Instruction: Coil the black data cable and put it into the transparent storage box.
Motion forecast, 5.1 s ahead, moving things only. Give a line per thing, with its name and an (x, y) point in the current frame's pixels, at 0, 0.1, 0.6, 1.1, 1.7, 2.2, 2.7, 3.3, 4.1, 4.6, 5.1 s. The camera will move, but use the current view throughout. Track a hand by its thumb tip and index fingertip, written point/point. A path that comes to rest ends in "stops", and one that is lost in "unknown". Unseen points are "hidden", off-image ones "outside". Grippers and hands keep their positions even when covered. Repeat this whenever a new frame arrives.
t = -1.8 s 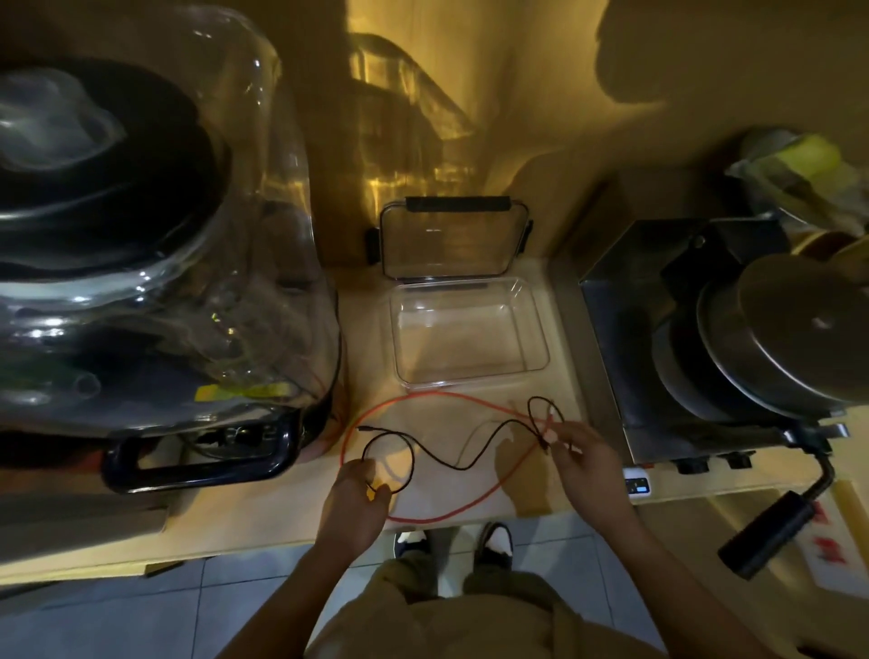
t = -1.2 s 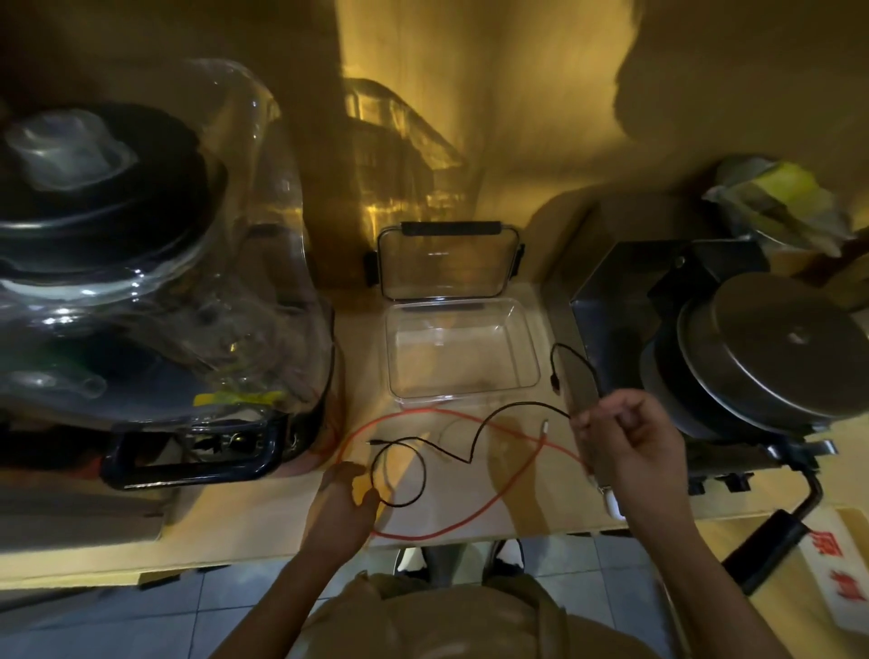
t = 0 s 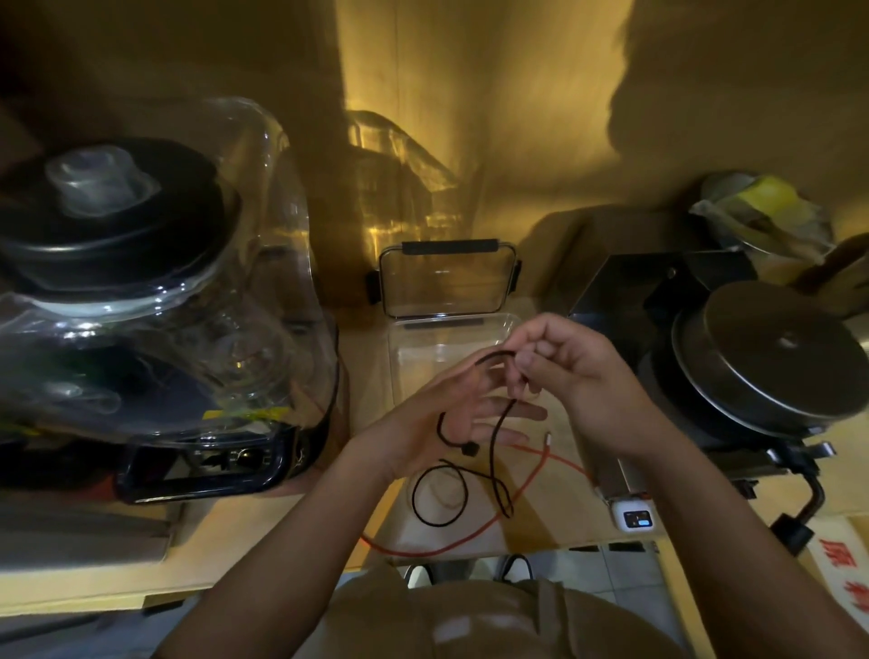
black data cable: (486, 442) (485, 436) (456, 437) (450, 434) (450, 426) (484, 429) (472, 436) (479, 445) (481, 470) (472, 468) (461, 465)
left hand: (505, 374)/(530, 355) (508, 373)/(530, 350) (408, 346)/(458, 334) (390, 338)/(442, 325) (375, 337)/(429, 326) (384, 358)/(425, 356) (450, 380)/(492, 395) (450, 385)/(500, 398) (468, 416)/(518, 449) (454, 413)/(496, 436) (431, 409)/(477, 434)
right hand: (521, 355)/(505, 352) (510, 347)/(495, 344) (530, 402)/(509, 388) (492, 476)/(476, 470) (495, 457)/(479, 452) (576, 424)/(565, 402) (506, 400)/(495, 389) (515, 401)/(515, 402) (513, 409)/(516, 410) (512, 414)/(514, 416) (502, 439)/(498, 438)

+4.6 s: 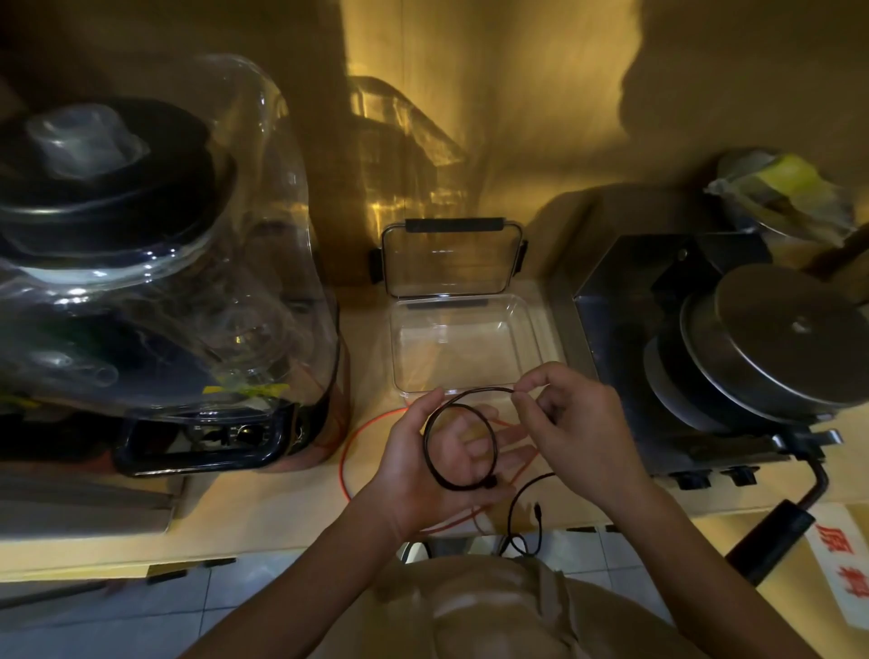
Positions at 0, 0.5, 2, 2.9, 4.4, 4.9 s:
black data cable: (472, 448) (462, 446) (477, 458) (460, 427) (474, 426) (488, 442)
left hand: (456, 393)/(498, 418) (432, 389)/(478, 415) (467, 396)/(510, 414) (441, 389)/(458, 380) (441, 366)/(472, 358) (473, 380)/(518, 385)
right hand: (515, 395)/(516, 398) (504, 421)/(499, 419) (517, 412)/(514, 395) (518, 436)/(511, 414) (534, 433)/(529, 436) (502, 394)/(515, 411)

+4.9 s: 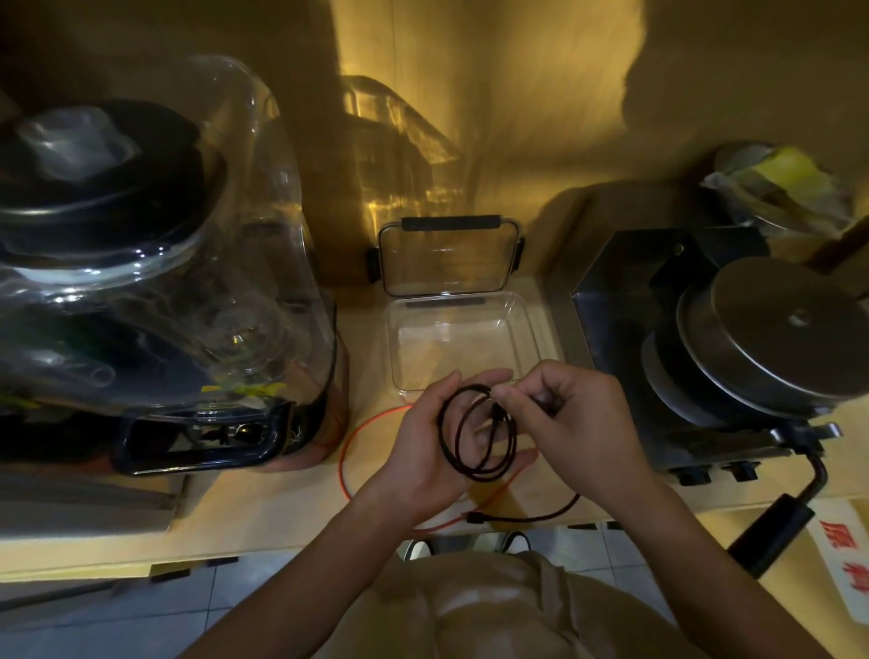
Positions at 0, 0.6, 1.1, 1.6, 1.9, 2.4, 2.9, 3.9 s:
black data cable: (482, 438) (493, 451) (487, 440) (492, 450) (474, 426) (461, 410) (459, 412) (460, 422)
left hand: (467, 376)/(513, 380) (502, 405)/(531, 393) (483, 377)/(522, 384) (505, 421)/(531, 401) (475, 399)/(503, 377) (449, 378)/(472, 362) (452, 372)/(474, 355) (439, 366)/(485, 377)
right hand: (495, 389)/(507, 406) (504, 381)/(534, 422) (514, 392)/(536, 409) (497, 397)/(516, 404) (551, 400)/(559, 392) (579, 409)/(579, 412) (548, 458)/(551, 460) (525, 506)/(517, 505)

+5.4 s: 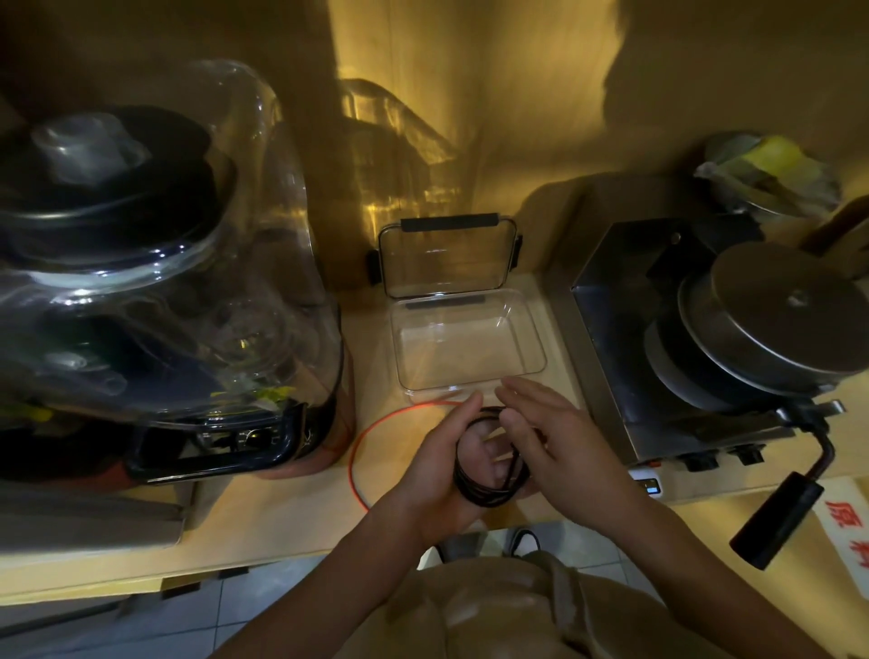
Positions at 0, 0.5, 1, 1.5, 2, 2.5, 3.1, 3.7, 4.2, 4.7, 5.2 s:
black data cable: (489, 458) (478, 459) (472, 449) (500, 437) (509, 397) (484, 375) (448, 345) (429, 339) (420, 342) stops
left hand: (489, 394)/(540, 415) (467, 394)/(519, 419) (460, 396)/(493, 410) (498, 383)/(534, 390) (496, 384)/(513, 390) (474, 381)/(487, 378) (428, 343)/(436, 338) (422, 339)/(427, 335) (424, 345)/(431, 337) (422, 345)/(423, 347) (442, 354)/(447, 347)
right hand: (501, 413)/(493, 384) (511, 412)/(501, 369) (514, 431)/(509, 453) (511, 376)/(494, 426) (521, 350)/(516, 383) (491, 336)/(492, 364) (459, 325)/(460, 334) (447, 327)/(443, 331) (447, 339)/(445, 334) (462, 333)/(450, 329) (498, 325)/(487, 319)

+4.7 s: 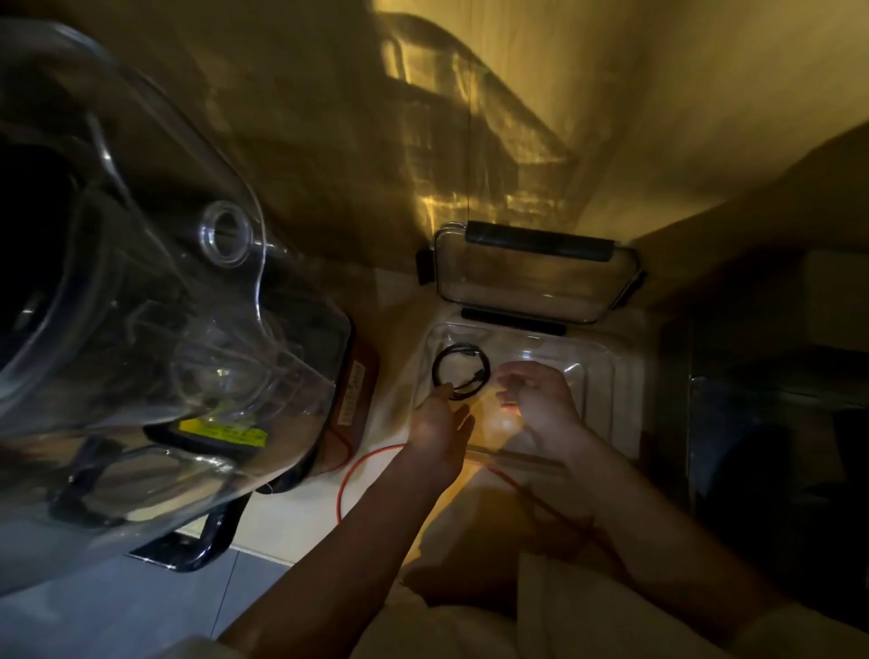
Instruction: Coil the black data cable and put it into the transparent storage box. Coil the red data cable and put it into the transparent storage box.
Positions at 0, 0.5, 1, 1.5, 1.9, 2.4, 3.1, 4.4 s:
red data cable: (451, 496) (451, 496) (451, 496) (451, 496) (451, 496) (445, 496) (439, 481) (515, 445)
left hand: (452, 390)/(457, 385) (459, 436)/(471, 423) (476, 532)/(487, 529) (499, 624)/(481, 613) (459, 609)/(460, 624) (454, 606)/(457, 594) (420, 557)/(427, 560) (423, 543)/(433, 545)
right hand: (511, 383)/(496, 374) (552, 413)/(541, 399) (609, 525)/(592, 522) (590, 585)/(582, 555) (555, 585)/(547, 553) (540, 588)/(536, 580) (549, 575)/(545, 580) (690, 525)/(698, 610)

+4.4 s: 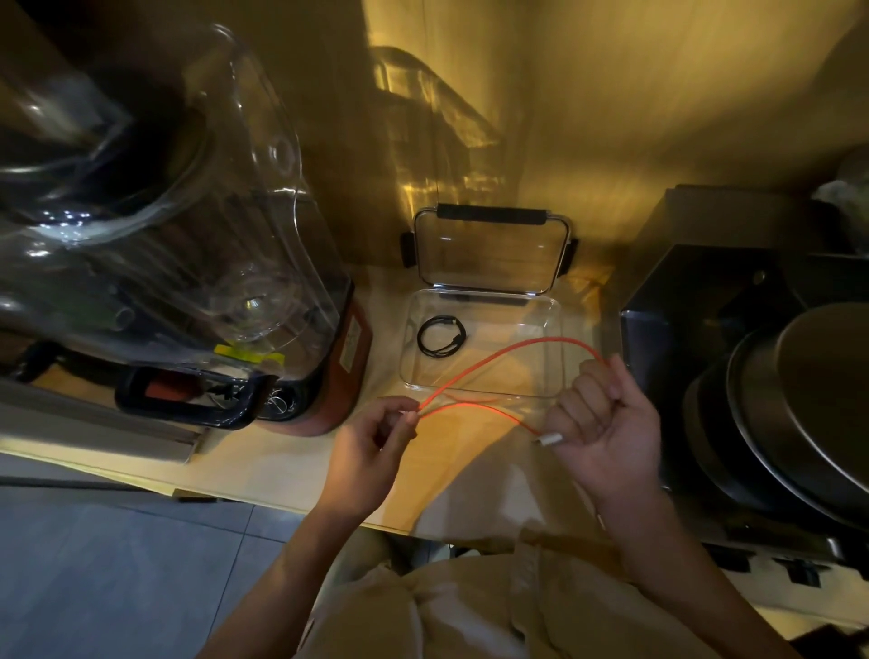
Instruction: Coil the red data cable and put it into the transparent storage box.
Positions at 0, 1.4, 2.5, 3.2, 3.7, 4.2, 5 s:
red data cable: (489, 380) (472, 435) (496, 390) (513, 388) (500, 387) (510, 371) (524, 353)
left hand: (413, 417)/(420, 414) (482, 420)/(478, 436) (433, 333)/(434, 344) (472, 363)/(462, 385) (462, 356)/(456, 356) (408, 340)/(411, 350) (446, 374)/(441, 383)
right hand: (601, 355)/(606, 396) (482, 384)/(472, 422) (563, 353)/(555, 420) (576, 351)/(566, 394) (560, 358)/(575, 404) (591, 346)/(604, 395) (624, 323)/(636, 384)

